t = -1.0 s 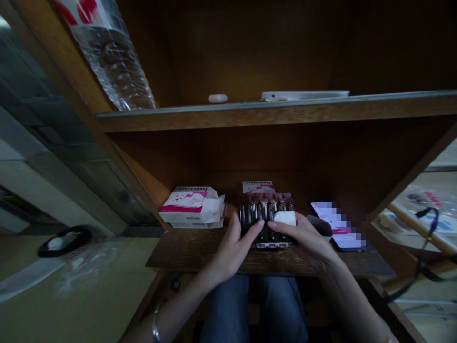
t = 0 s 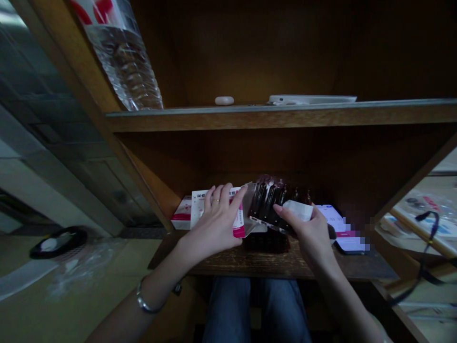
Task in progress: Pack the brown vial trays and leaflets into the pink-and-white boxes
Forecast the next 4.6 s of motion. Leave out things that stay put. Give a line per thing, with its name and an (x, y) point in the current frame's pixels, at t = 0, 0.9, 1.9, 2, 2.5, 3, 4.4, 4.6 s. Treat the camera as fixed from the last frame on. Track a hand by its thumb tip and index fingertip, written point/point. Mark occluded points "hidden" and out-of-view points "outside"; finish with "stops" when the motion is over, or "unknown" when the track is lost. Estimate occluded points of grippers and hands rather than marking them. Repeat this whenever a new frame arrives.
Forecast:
brown vial tray: (277, 206) (290, 211) (294, 213) (296, 214) (301, 209) (306, 215) (293, 209) (289, 207)
folded white leaflet: (298, 212) (307, 217) (311, 218) (313, 218) (323, 210) (327, 228) (303, 215) (303, 213)
pink-and-white box: (218, 212) (236, 209) (242, 209) (243, 208) (236, 206) (242, 206) (249, 209) (247, 208)
left hand: (242, 234)/(247, 188) (258, 223)/(268, 186) (268, 228)/(271, 189) (266, 227)/(270, 189) (262, 224)/(265, 187) (266, 220)/(272, 180) (273, 224)/(281, 188) (274, 223)/(277, 184)
right hand: (275, 205)/(286, 201) (281, 215)/(293, 203) (291, 212)/(296, 204) (292, 211)/(298, 203) (304, 203)/(303, 205) (299, 217)/(316, 209) (282, 206)/(294, 191) (295, 198)/(295, 191)

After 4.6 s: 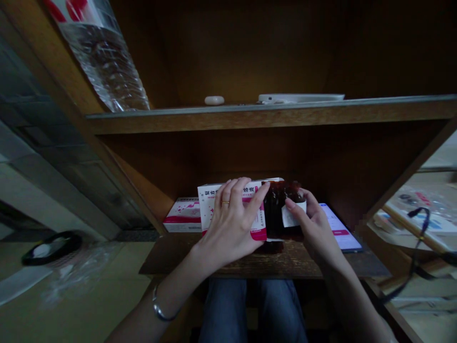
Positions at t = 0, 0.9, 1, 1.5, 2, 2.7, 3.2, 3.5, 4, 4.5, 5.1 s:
brown vial tray: (280, 208) (276, 197) (276, 196) (278, 194) (276, 195) (278, 197) hidden hidden hidden hidden hidden
folded white leaflet: (293, 213) (282, 213) (282, 213) (284, 211) (283, 211) (285, 213) hidden hidden hidden hidden hidden
pink-and-white box: (232, 212) (237, 214) (237, 213) (240, 211) (242, 212) (243, 214) (250, 213) (248, 212) (252, 216) (254, 207) (257, 180)
left hand: (265, 225)/(266, 185) (264, 226)/(267, 191) (262, 226)/(267, 193) (266, 223)/(273, 199) (267, 228)/(271, 199) (273, 230)/(271, 198) (275, 226)/(277, 185) (276, 229)/(268, 178) (276, 232)/(277, 180) (276, 223)/(283, 176) (244, 181)/(252, 180)
right hand: (284, 199)/(286, 191) (271, 217)/(283, 184) (273, 216)/(283, 184) (272, 214)/(286, 187) (280, 213)/(297, 188) (275, 221)/(292, 205) (279, 227)/(273, 210) (291, 227)/(325, 195) (281, 226)/(285, 194) (274, 218)/(283, 188) (271, 177)/(267, 173)

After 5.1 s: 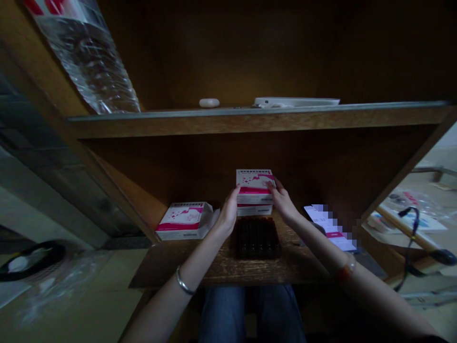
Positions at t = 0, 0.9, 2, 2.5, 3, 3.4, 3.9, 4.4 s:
brown vial tray: (257, 238) (257, 238) (259, 237) (264, 211) (264, 207) (258, 194) (271, 190) (267, 197)

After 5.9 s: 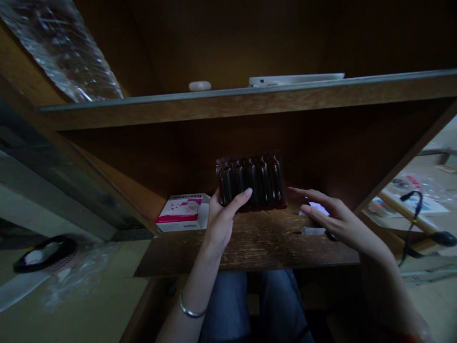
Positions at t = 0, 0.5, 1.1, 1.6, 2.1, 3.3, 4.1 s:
brown vial tray: (251, 183) (254, 186) (254, 195) (263, 194) (269, 192) (265, 203) (271, 198)
folded white leaflet: (313, 223) (313, 209) (271, 196) (278, 198) (285, 197) (270, 211) (274, 215)
pink-and-white box: (182, 212) (182, 212) (182, 212) (182, 212) (186, 211) (215, 215) (228, 218)
left hand: (249, 189)/(242, 180) (253, 193)/(245, 184) (251, 200)/(246, 192) (256, 198)/(248, 192) (198, 230)/(201, 191) (245, 225)/(245, 183) (259, 226)/(258, 180)
right hand: (297, 210)/(289, 191) (322, 204)/(318, 202) (273, 190)/(278, 185) (263, 201)/(260, 194) (271, 199)/(269, 192) (252, 212)/(264, 200) (280, 203)/(285, 202)

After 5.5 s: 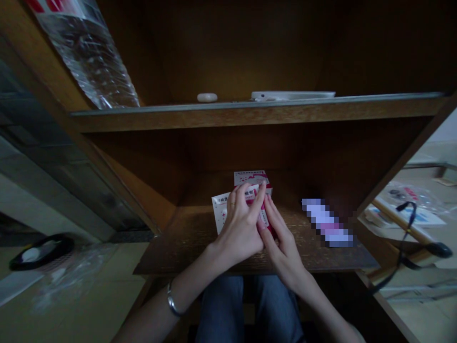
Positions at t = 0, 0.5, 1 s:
pink-and-white box: (241, 212) (261, 176) (249, 170)
left hand: (261, 223)/(266, 183) (256, 194)/(238, 165) (239, 172)/(244, 170)
right hand: (259, 225)/(265, 196) (285, 176)/(287, 165) (266, 165)/(263, 163)

